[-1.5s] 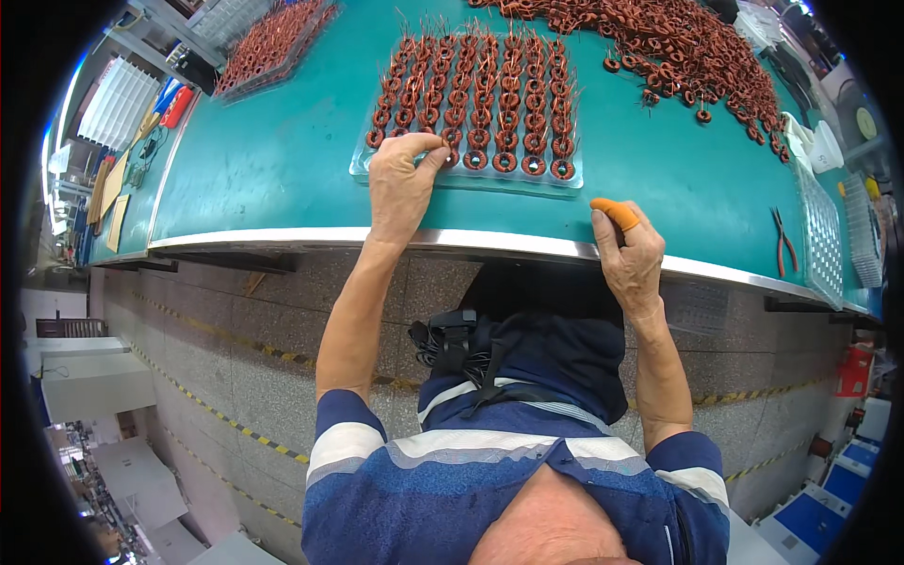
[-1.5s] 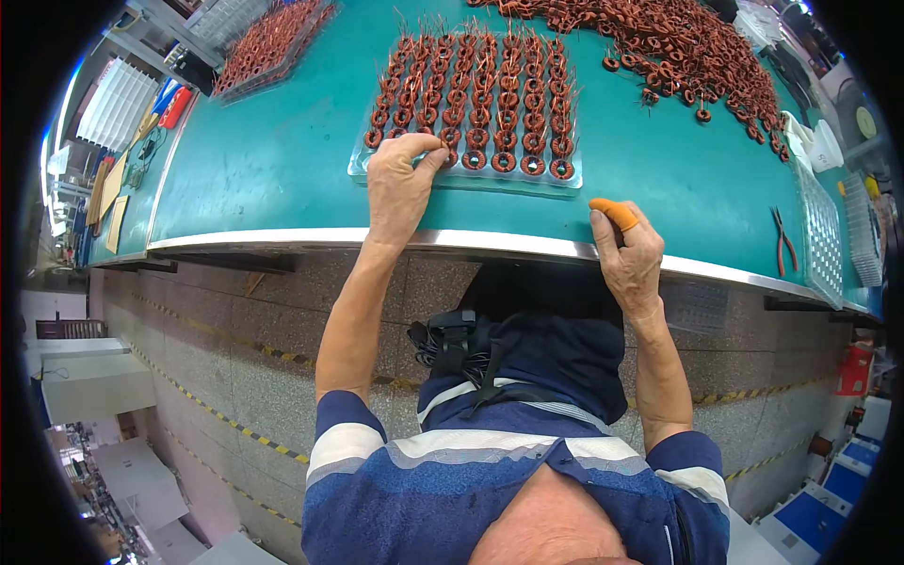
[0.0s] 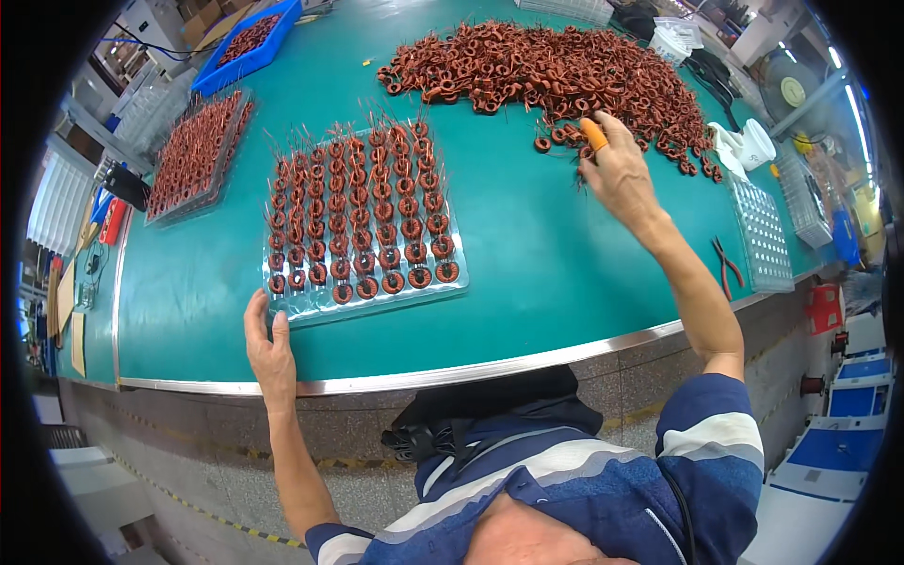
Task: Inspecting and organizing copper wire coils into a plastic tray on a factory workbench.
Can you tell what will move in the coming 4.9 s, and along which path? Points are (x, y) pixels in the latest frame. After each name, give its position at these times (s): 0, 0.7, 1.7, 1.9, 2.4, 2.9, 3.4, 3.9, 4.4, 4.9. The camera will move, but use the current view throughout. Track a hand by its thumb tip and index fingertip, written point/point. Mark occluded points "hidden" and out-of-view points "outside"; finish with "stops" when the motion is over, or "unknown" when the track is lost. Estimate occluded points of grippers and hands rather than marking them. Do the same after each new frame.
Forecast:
copper wire coil: hidden (570, 133) (425, 254) (422, 256) (414, 250) (396, 248) (397, 247) (403, 238) stops
left hand: (277, 312)/(264, 292) (277, 313)/(270, 299) (445, 256)/(432, 240) (440, 255)/(431, 239) (413, 239)/(426, 228) (410, 237)/(412, 231) (397, 249)/(407, 227) (419, 242)/(411, 217) (414, 239)/(422, 221) (374, 229)/(420, 229)
right hand: (583, 160)/(587, 127) (565, 140)/(568, 131) (450, 216)/(442, 212) (443, 217)/(441, 209) (446, 231)/(455, 221) (439, 235)/(439, 221) (450, 192)/(436, 208) (439, 223)/(436, 223) (451, 175)/(440, 177) (446, 188)/(457, 176)

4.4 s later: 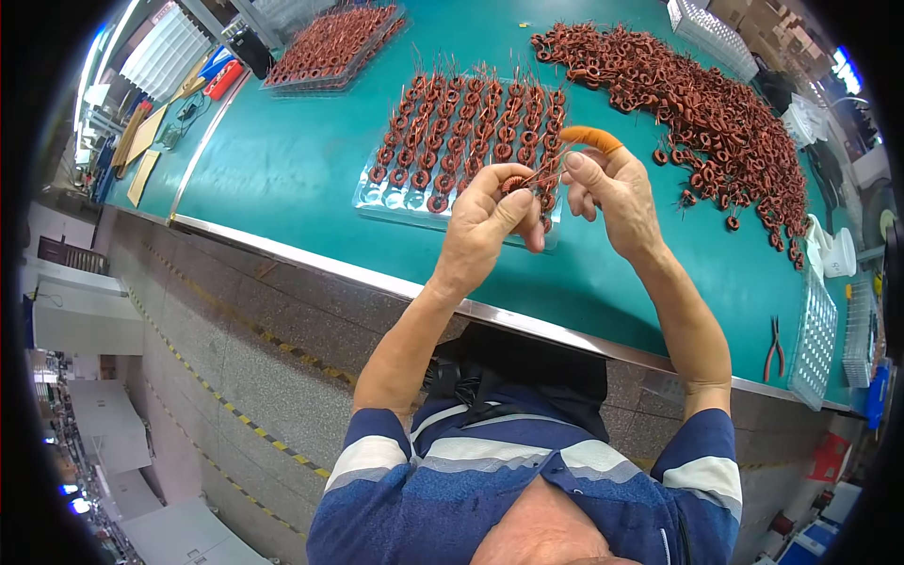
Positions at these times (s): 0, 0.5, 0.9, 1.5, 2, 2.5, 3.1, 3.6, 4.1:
copper wire coil: (514, 186) (513, 185) (522, 189) (507, 182) (539, 197) (536, 186) (539, 186) (469, 186) (421, 189)
left hand: (521, 188)/(532, 177) (489, 165)/(526, 185) (528, 186)/(544, 184) (518, 179)/(525, 172) (545, 210)/(540, 184) (553, 205)/(542, 180) (542, 182)/(547, 171) (483, 176)/(486, 171) (421, 184)/(419, 177)
right hand: (574, 149)/(561, 149) (563, 159)/(574, 155) (580, 147)/(561, 161) (593, 140)/(577, 153) (567, 166)/(560, 185) (571, 179)/(570, 186) (569, 164)/(560, 156) (618, 132)/(593, 135) (622, 155)/(602, 155)

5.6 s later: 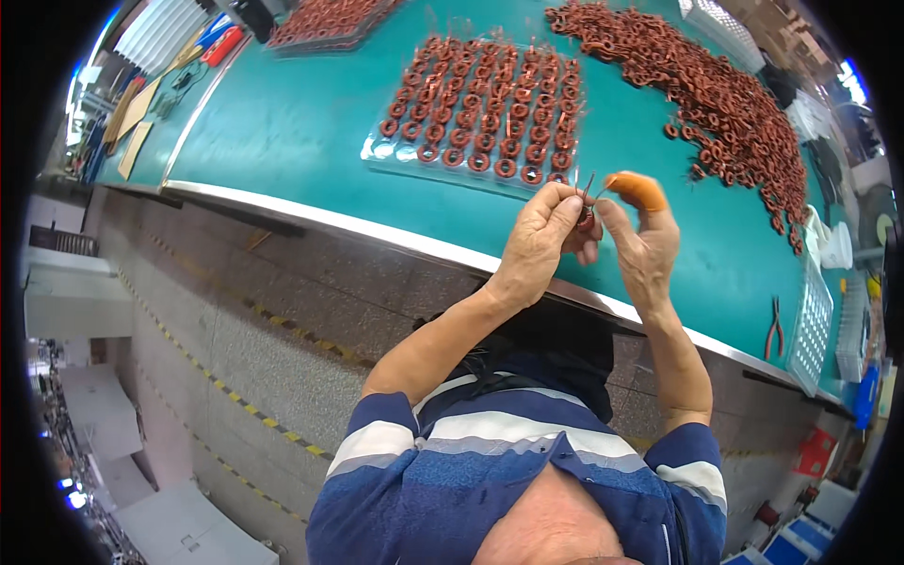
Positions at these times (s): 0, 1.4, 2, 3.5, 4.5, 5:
copper wire coil: (583, 215) (574, 229) (574, 213) (562, 217) (560, 218) (556, 206)
left hand: (573, 195)/(589, 203) (587, 242)/(589, 214) (587, 223)/(591, 204) (578, 231)/(580, 200) (574, 218)/(583, 222) (576, 210)/(573, 204)
right hand: (603, 200)/(616, 182) (607, 218)/(613, 213) (629, 208)/(611, 218) (607, 221)/(601, 220) (605, 227)/(598, 221) (617, 229)/(597, 236)

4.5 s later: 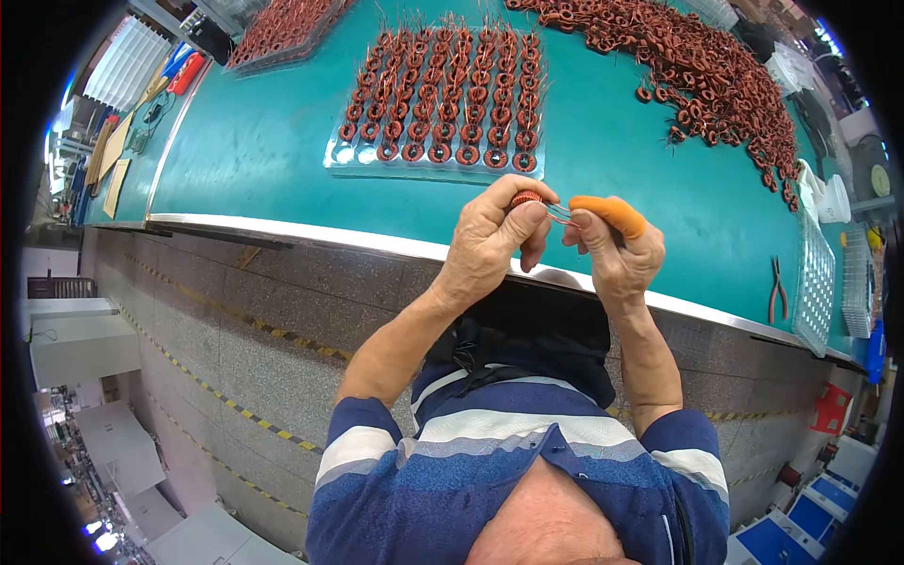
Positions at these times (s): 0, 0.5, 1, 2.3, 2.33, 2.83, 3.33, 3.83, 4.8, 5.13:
copper wire coil: (525, 201) (519, 189) (531, 230) (532, 222) (532, 222) (435, 177) (359, 148) stops
copper wire coil: hidden hidden hidden hidden hidden hidden hidden (678, 133) (571, 191) (543, 175)
left hand: (538, 200)/(551, 201) (540, 190)/(539, 184) (540, 256)/(540, 218) (543, 217)/(559, 221) (543, 217)/(559, 220) (423, 163)/(422, 163) (363, 147)/(360, 143) (358, 148)/(356, 146) (570, 207)/(576, 169) (541, 175)/(550, 170)
right hand: (574, 205)/(569, 199) (589, 205)/(570, 215) (561, 211)/(557, 229) (590, 186)/(563, 208) (591, 187)/(564, 207) (595, 204)/(584, 196) (580, 213)/(570, 205) (689, 151)/(687, 135) (581, 176)/(564, 184) (593, 166)/(580, 173)

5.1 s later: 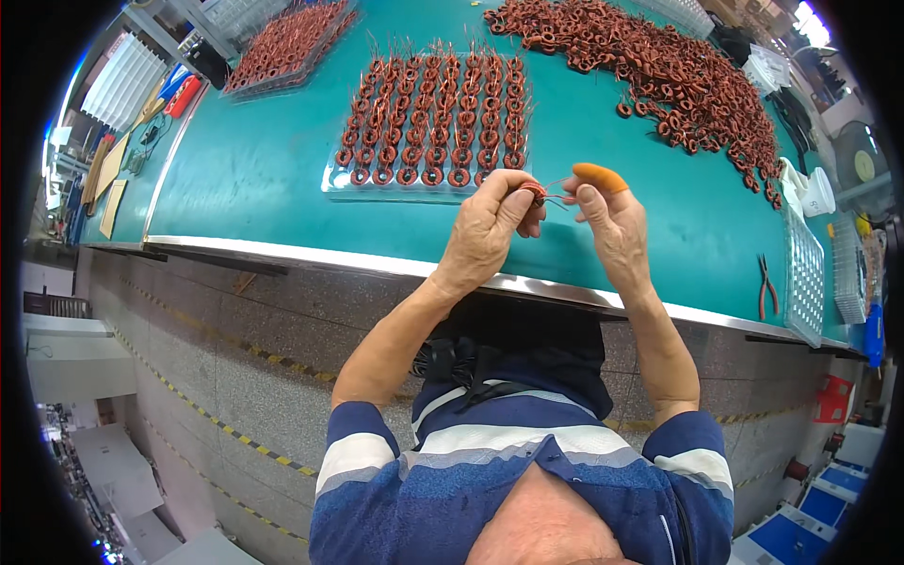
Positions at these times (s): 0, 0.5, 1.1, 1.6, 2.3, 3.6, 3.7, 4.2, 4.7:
copper wire coil: (531, 194) (554, 213) (544, 210) (546, 205) (515, 189) hidden hidden hidden (533, 228)
left hand: (529, 193)/(537, 188) (565, 233)/(565, 198) (562, 217)/(554, 190) (561, 218)/(563, 202) (528, 184)/(538, 183) (546, 215)/(551, 226) (548, 214)/(553, 228) (546, 268)/(557, 234) (543, 233)/(551, 232)
right hand: (577, 182)/(565, 190) (573, 193)/(549, 193) (566, 217)/(578, 208) (589, 205)/(582, 199) (595, 186)/(567, 172) (588, 221)/(585, 202) (581, 224)/(584, 196) (574, 231)/(562, 233) (594, 210)/(584, 203)

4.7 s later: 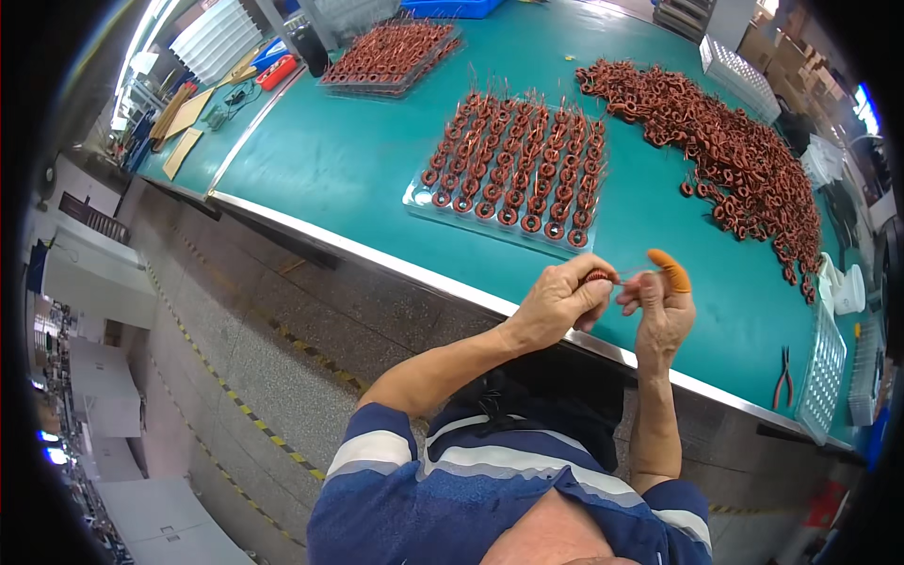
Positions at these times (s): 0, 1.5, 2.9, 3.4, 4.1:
copper wire coil: (597, 278) (598, 282) (425, 192) stops
left hand: (607, 284)/(613, 285) (604, 294)/(599, 272) (427, 186)/(426, 182) (404, 175)/(410, 165) (414, 164)/(414, 153)
right hand: (653, 271)/(645, 264) (624, 269)/(614, 283) (621, 282)/(618, 274) (638, 263)/(639, 243) (625, 182)/(615, 182)

